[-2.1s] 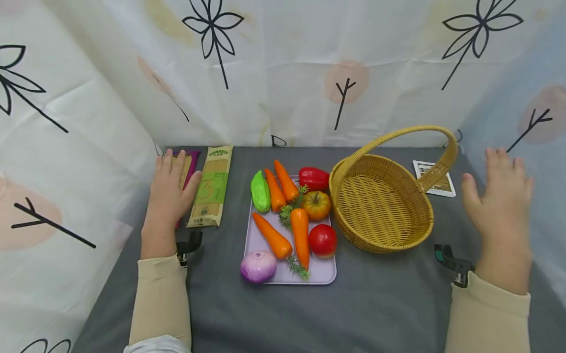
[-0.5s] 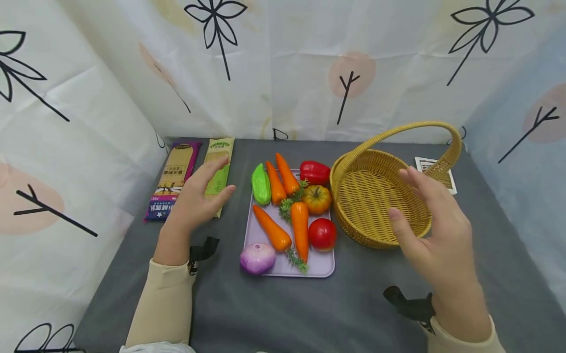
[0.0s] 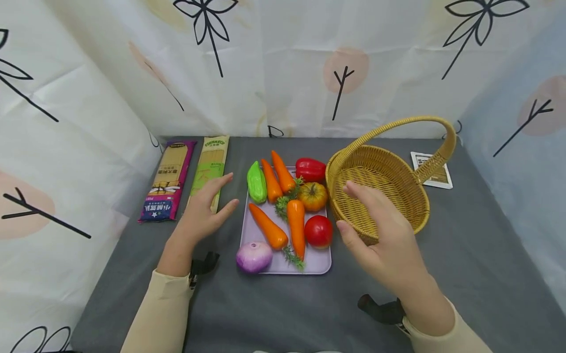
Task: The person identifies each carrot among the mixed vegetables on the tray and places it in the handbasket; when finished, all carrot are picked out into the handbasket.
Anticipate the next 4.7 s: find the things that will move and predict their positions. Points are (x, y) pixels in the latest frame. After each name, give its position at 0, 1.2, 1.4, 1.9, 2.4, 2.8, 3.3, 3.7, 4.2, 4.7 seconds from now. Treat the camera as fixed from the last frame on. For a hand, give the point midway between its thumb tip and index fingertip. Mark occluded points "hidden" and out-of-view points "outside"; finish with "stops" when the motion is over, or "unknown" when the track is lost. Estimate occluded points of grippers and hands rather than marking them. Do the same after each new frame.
orange carrot with green top: (270, 228) (270, 228) (270, 228) (265, 228) (270, 210) (291, 194) (346, 176) (401, 164) (468, 161) (482, 172)
left hand: (233, 190) (244, 213) (244, 215) stops
right hand: (342, 205) (273, 241) (271, 241) (269, 242) (281, 228) (309, 218) (364, 202) (426, 193) (493, 188) (508, 188)

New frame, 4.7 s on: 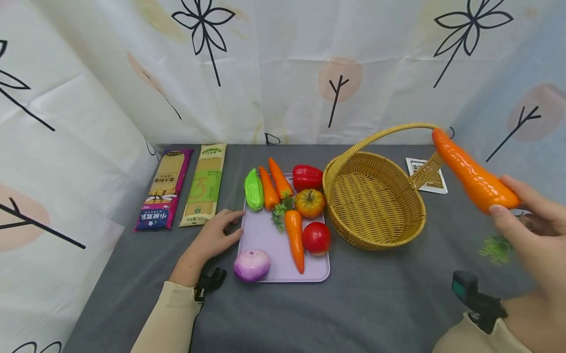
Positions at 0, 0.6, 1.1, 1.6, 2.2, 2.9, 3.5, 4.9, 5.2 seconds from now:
orange carrot with green top: (475, 176) (425, 170) (385, 177) (358, 191) (350, 201) (349, 204) (354, 202) stops
right hand: (501, 192) (445, 183) (400, 184) (367, 195) (357, 205) (353, 214) (370, 196) (361, 218) (333, 231)

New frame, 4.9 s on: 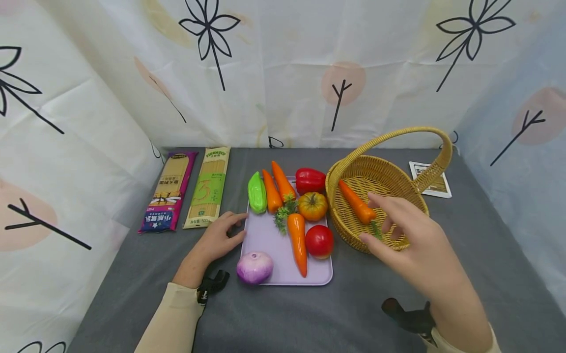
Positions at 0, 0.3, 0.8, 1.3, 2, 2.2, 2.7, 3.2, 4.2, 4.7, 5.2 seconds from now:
orange carrot with green top: (298, 241) (298, 241) (298, 241) (298, 241) (296, 237) (293, 239) (291, 240) (291, 229) (360, 193) (423, 178) (488, 176)
right hand: (363, 221) (336, 233) (303, 245) (294, 254) (295, 257) (294, 261) (294, 266) (302, 252) (380, 209) (451, 197) (522, 191)

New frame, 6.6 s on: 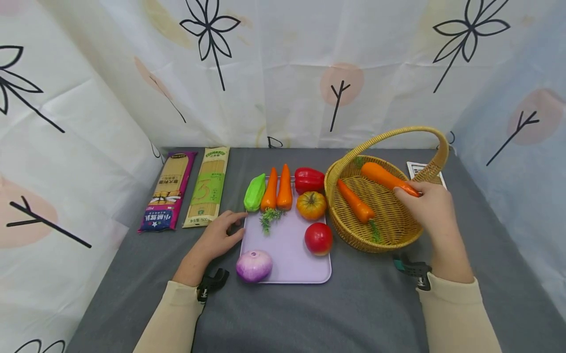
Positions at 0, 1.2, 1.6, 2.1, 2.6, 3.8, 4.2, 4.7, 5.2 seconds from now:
orange carrot with green top: (387, 179) (360, 202) stops
orange carrot with green top: (285, 188) (285, 188) (285, 188) (285, 188) (285, 188) (281, 183) (282, 183) (270, 174) (274, 172)
right hand: (401, 186) (367, 210) (371, 189) (339, 171) (283, 174) (269, 199) (270, 199) (268, 191) (290, 178)

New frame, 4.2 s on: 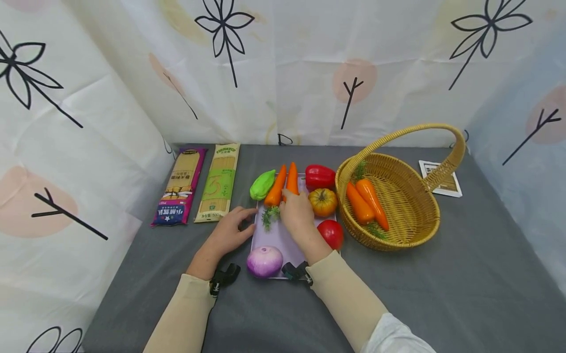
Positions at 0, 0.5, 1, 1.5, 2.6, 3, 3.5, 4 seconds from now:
orange carrot with green top: (293, 180) (283, 171) (289, 168) (339, 161) (456, 164) (461, 168) (424, 169) (399, 182)
right hand: (280, 196) (280, 187) (305, 174) (371, 168) (493, 174) (494, 175) (445, 175) (417, 182)

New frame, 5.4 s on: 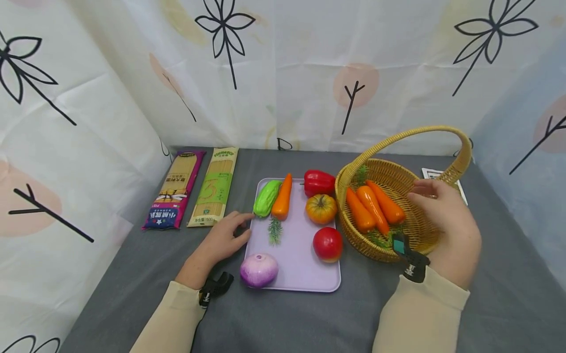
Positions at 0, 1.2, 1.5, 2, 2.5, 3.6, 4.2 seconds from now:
orange carrot with green top: (283, 198) (283, 198) (283, 198) (283, 198) (283, 198) (282, 193) (277, 187)
right hand: (411, 188) (367, 161) (339, 165) (295, 179) (277, 198) (274, 204) (282, 196)

